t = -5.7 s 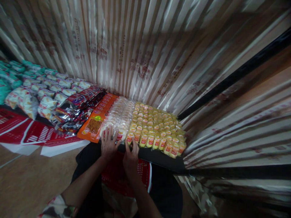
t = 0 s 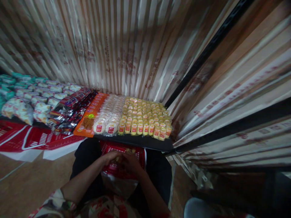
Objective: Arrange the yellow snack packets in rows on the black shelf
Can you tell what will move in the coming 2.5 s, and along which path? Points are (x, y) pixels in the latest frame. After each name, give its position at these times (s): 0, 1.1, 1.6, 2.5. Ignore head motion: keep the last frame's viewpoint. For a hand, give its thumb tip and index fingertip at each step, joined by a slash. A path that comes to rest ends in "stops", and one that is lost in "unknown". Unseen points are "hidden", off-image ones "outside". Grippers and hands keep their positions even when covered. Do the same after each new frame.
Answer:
yellow snack packet with red label: (119, 159) (128, 137) (128, 131) (128, 129)
left hand: (125, 155)/(122, 159) (125, 139)/(125, 138) (126, 133)/(127, 132) (125, 135)/(127, 133)
right hand: (122, 162)/(119, 157) (129, 141)/(129, 136) (130, 138)/(130, 132) (129, 139)/(128, 133)

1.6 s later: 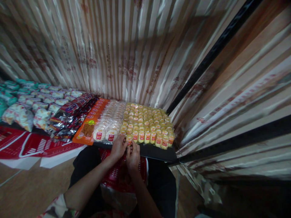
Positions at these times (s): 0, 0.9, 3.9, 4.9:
left hand: (126, 141)/(127, 140) (126, 143)/(128, 140) (130, 176)/(130, 174) (126, 167)/(128, 167)
right hand: (130, 146)/(131, 140) (129, 148)/(128, 141) (128, 166)/(129, 163) (131, 167)/(127, 166)

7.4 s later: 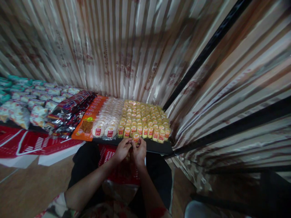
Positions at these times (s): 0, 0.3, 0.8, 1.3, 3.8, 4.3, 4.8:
yellow snack packet with red label: (136, 139) (134, 136) (133, 135) stops
left hand: (129, 145)/(133, 140) (128, 145)/(133, 139) (128, 146)/(134, 141) (128, 144)/(132, 139) (123, 162)/(123, 165) unknown

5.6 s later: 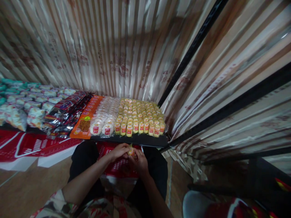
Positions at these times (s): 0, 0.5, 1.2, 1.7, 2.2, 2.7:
yellow snack packet with red label: (131, 151) (139, 137) (136, 131) stops
left hand: (132, 149)/(131, 150) (134, 141)/(135, 137) (132, 141)/(135, 135) (131, 140)/(136, 134) (132, 135)/(136, 133) (132, 134)/(134, 133)
right hand: (130, 154)/(131, 149) (137, 137)/(140, 135) (136, 134)/(139, 131) (137, 135)/(137, 135) stops

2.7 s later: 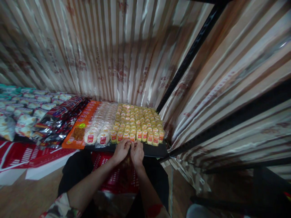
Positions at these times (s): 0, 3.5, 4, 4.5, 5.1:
yellow snack packet with red label: hidden hidden (126, 169) (130, 173) (137, 154)
left hand: (129, 143)/(132, 142) (128, 170)/(128, 170) unknown

